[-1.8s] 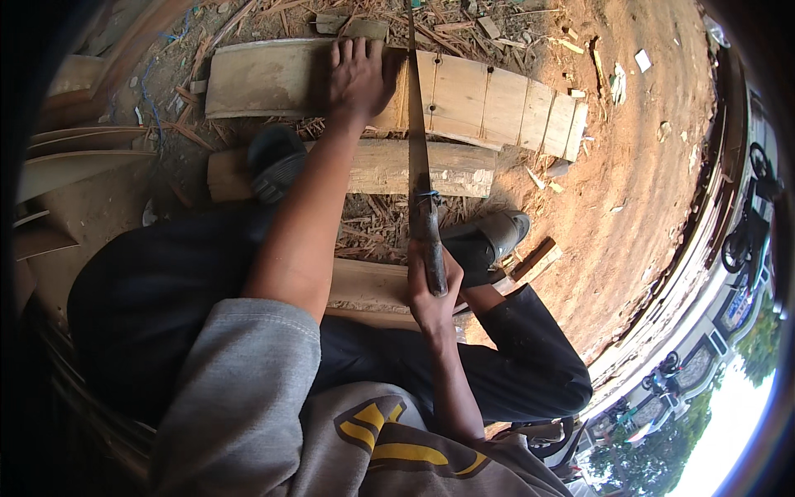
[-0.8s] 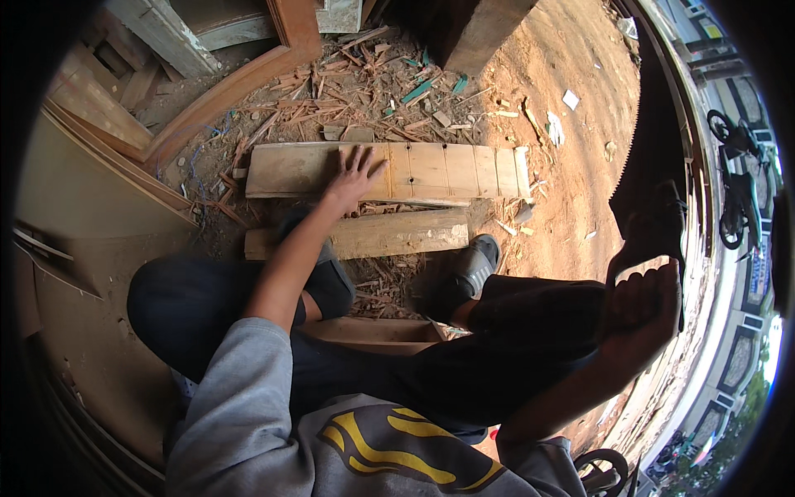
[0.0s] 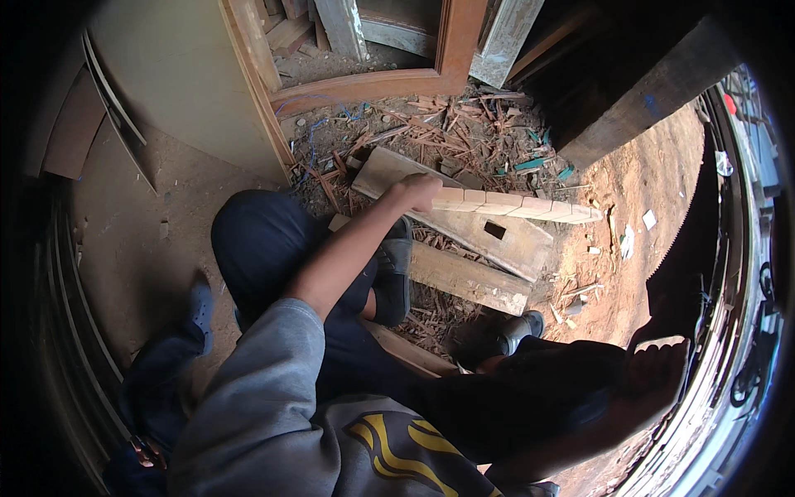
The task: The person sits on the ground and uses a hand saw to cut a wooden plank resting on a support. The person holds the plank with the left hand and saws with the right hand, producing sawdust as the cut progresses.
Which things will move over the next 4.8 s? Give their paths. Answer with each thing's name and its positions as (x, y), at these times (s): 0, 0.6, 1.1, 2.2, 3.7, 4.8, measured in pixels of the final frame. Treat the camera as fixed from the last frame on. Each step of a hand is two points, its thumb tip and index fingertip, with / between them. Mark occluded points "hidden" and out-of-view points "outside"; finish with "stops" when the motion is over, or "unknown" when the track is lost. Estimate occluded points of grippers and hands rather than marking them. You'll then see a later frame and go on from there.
hand saw: (683, 283) (671, 250) (673, 283) (659, 280) (482, 222) (473, 221)
pale wooden plank with cross lines: (499, 204) (510, 214) (508, 227) (510, 225) (504, 226) (504, 226)
left hand: (426, 204)/(430, 194) (448, 209)/(442, 189) (448, 212)/(445, 188) (451, 242)/(477, 190) (446, 228)/(456, 210) (441, 257)/(458, 215)
right hand: (685, 345)/(663, 376) (678, 332)/(655, 364) (670, 363)/(650, 386) (657, 357)/(641, 375) (473, 270)/(468, 275) (462, 272)/(460, 275)

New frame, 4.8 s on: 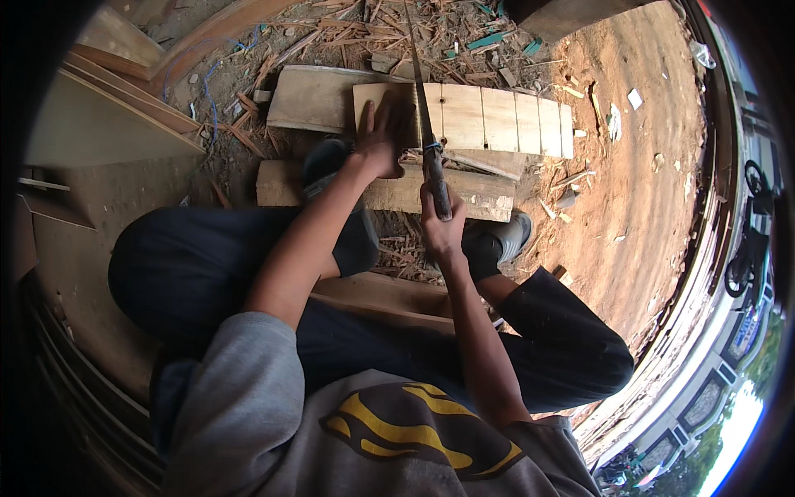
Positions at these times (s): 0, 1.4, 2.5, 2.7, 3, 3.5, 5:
hand saw: (425, 122) (429, 113) (429, 129) (428, 138) (425, 125) (426, 123) (418, 90)
left hand: (396, 171)/(404, 115) (396, 161)/(401, 120) (390, 153)/(390, 129) (392, 156)/(391, 133) (383, 154)/(376, 142) (229, 97)/(240, 62) (183, 302)/(143, 283)
right hand: (425, 189)/(424, 192) (430, 180)/(428, 190) (429, 197)/(428, 208) (427, 206)/(426, 213) (421, 191)/(423, 202) (429, 191)/(429, 202) (424, 213)/(424, 207)

